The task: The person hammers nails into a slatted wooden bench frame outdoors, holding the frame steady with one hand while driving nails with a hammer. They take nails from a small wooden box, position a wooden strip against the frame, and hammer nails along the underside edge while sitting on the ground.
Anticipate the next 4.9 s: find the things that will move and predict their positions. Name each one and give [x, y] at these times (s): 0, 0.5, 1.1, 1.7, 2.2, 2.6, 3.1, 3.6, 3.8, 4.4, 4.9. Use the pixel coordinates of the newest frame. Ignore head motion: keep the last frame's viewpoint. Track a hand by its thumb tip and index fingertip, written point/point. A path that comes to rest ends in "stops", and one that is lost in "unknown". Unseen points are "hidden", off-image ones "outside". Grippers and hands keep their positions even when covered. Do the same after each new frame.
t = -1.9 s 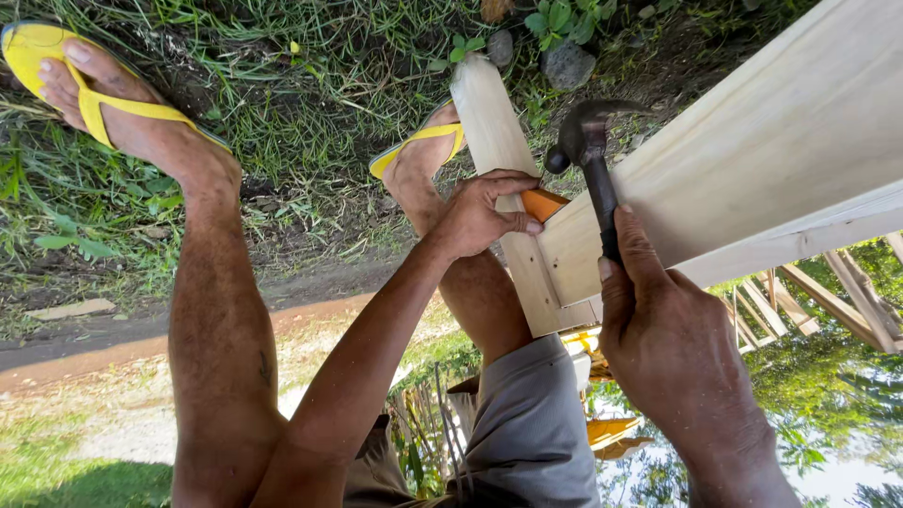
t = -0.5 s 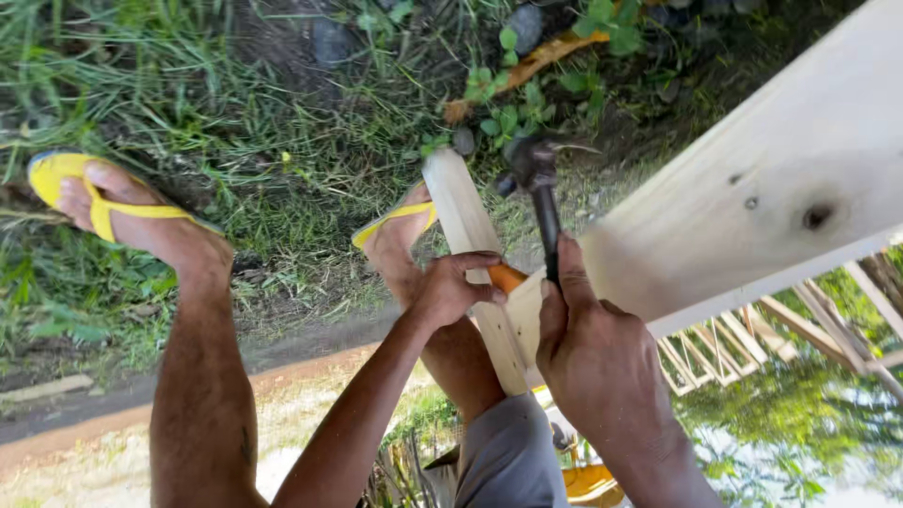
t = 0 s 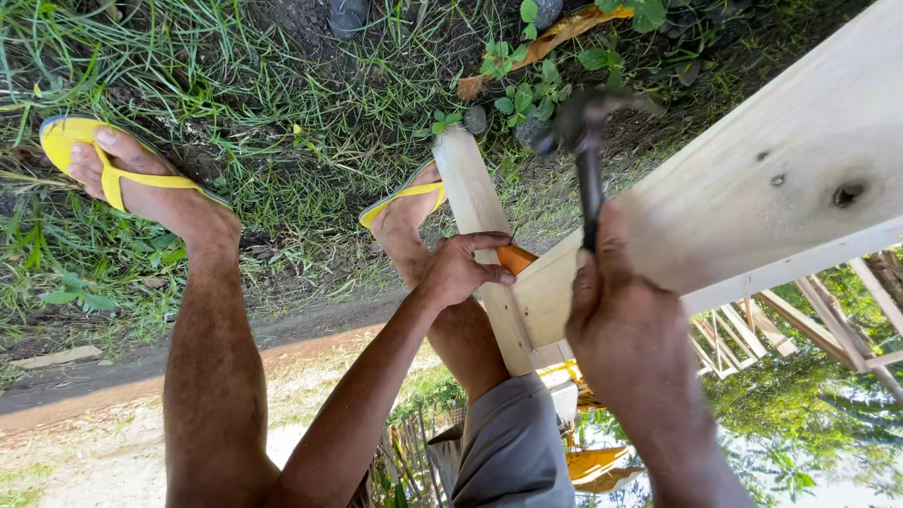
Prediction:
claw hammer with black handle: [588, 176] [561, 216] [539, 214] [593, 160] [570, 192] [616, 154] [542, 236] [535, 242] [634, 140] [532, 246] [507, 244]
left hand: [513, 281]/[509, 241] [514, 280]/[510, 239] [515, 278]/[511, 237] [514, 278]/[511, 238] [514, 277]/[511, 236] [515, 278]/[511, 238] [516, 278]/[510, 236] [518, 275]/[482, 211] stops
right hand: [574, 273]/[602, 229] [559, 275]/[580, 230] [558, 265]/[562, 224] [573, 267]/[599, 213] [560, 266]/[577, 224] [595, 271]/[604, 218] [552, 274]/[567, 227] [548, 271]/[554, 227] [606, 267]/[631, 218] [550, 282]/[567, 240] [529, 291]/[534, 247]

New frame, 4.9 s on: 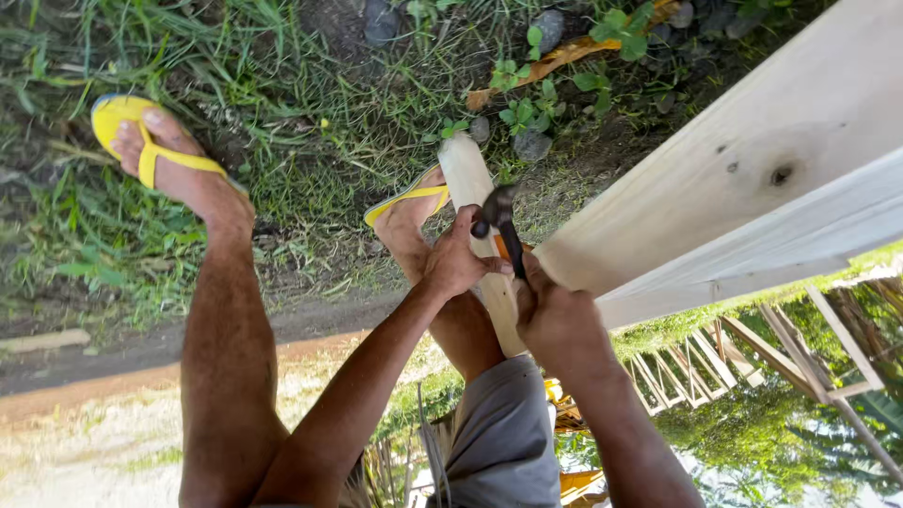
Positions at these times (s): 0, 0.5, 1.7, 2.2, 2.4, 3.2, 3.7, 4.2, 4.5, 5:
claw hammer with black handle: [509, 237] [550, 206] [605, 112] [537, 165] [535, 160] [535, 143] [521, 126] [528, 157] [524, 128] [515, 100]
left hand: [512, 272]/[478, 212] [514, 269]/[476, 207] [482, 209]/[495, 198] [495, 218]/[504, 214] [506, 227]/[508, 220] [522, 227]/[523, 227] [523, 228]/[525, 228] stops
right hand: [528, 279]/[533, 241] [563, 271]/[576, 235] [611, 202]/[634, 160] [581, 189]/[577, 163] [569, 196]/[576, 168] [593, 191]/[555, 131] [574, 174]/[541, 110] [575, 198]/[545, 147] [571, 166]/[535, 111] [565, 156]/[540, 95]

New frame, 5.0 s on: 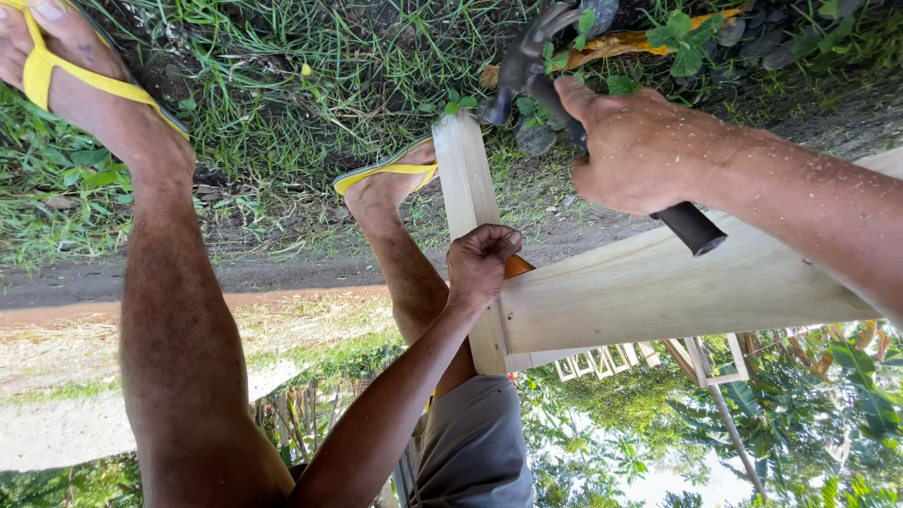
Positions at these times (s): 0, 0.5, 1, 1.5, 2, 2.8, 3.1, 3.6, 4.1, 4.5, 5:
claw hammer with black handle: [553, 102] [557, 109] [551, 131] [549, 201] [558, 193] [551, 181] [582, 62] [580, 86] [552, 169] [561, 120] [552, 195]
left hand: [517, 236]/[518, 238] [516, 237]/[516, 237] [518, 237]/[518, 238] [519, 238]/[519, 237] [519, 272]/[484, 229] [518, 273]/[493, 240] stops
right hand: [597, 184]/[580, 100] [589, 198]/[573, 109] [594, 203]/[575, 129] [594, 224]/[562, 155] [598, 221]/[562, 163] [591, 206]/[561, 148] [589, 143]/[589, 47] [583, 168]/[580, 86] [600, 219]/[572, 158] [583, 200]/[561, 127] [600, 215]/[572, 172]

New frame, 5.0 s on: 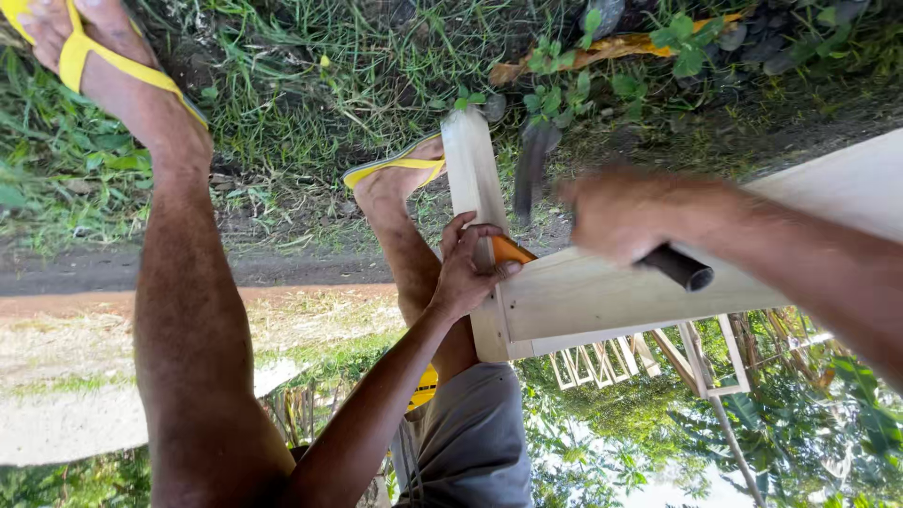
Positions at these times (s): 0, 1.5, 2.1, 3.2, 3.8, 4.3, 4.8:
claw hammer with black handle: [553, 186] [575, 150] [593, 108] [589, 186] [597, 142] [709, 382] [651, 452]
left hand: [520, 270]/[497, 234] [514, 271]/[494, 233] [518, 273]/[497, 234] [516, 270]/[495, 232] [514, 260]/[490, 223] [583, 315]/[566, 306] [638, 437]/[623, 418]
right hand: [598, 205]/[573, 165] [594, 192]/[589, 144] [579, 194]/[590, 144] [605, 223]/[603, 196] [594, 220]/[631, 142] [664, 423]/[699, 394] [640, 478]/[616, 454]

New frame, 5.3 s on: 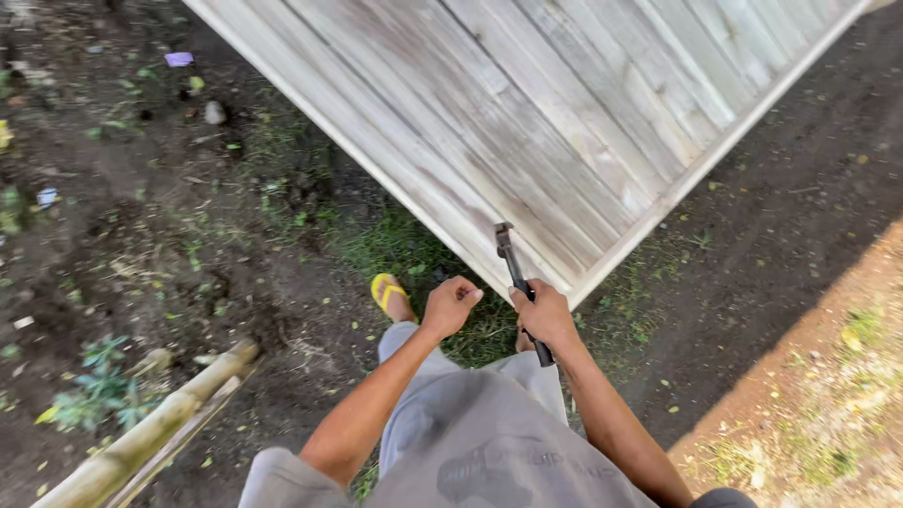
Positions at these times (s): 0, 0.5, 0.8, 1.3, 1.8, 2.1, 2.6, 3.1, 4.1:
claw hammer with black handle: [516, 277] [544, 314] [718, 371] [900, 400] outside outside outside outside outside
left hand: [478, 294]/[470, 293] [504, 310]/[494, 305] [627, 330]/[616, 326] [827, 369]/[812, 362] outside outside outside outside outside
right hand: [513, 292]/[519, 302] [542, 333]/[542, 343] [713, 390]/[709, 397] [885, 425]/[886, 415] outside outside outside outside outside

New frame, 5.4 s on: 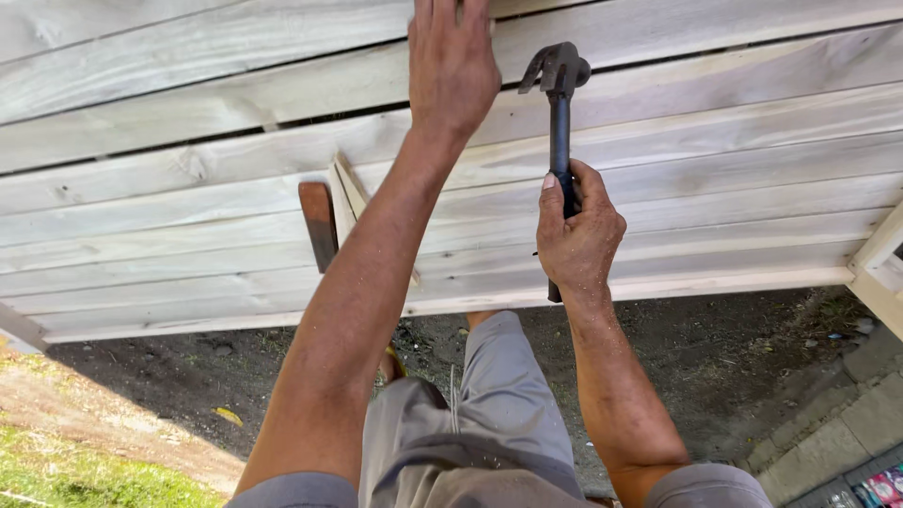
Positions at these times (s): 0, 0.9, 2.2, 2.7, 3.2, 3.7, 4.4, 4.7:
claw hammer with black handle: [560, 141] [532, 263] [520, 260] [414, 287] [424, 283] [414, 370] [330, 489] [357, 477]
pale triangular wooden strip: [354, 190] [354, 190] [354, 190] [388, 201] [396, 185] [341, 323] [266, 453] [296, 411]
left hand: [480, 26]/outside [475, 119]/[475, 118] [418, 161]/[419, 147] [431, 247]/[381, 228] [419, 242]/[389, 227] [355, 336]/[358, 317] [245, 446]/[275, 418] [320, 386]/[338, 382]
right hand: [550, 178]/[564, 166] [519, 293]/[537, 279] [507, 294]/[522, 283] [409, 317]/[427, 308] [417, 314]/[438, 302] [383, 394]/[416, 388] [313, 502]/[337, 490] [331, 494]/[362, 480]

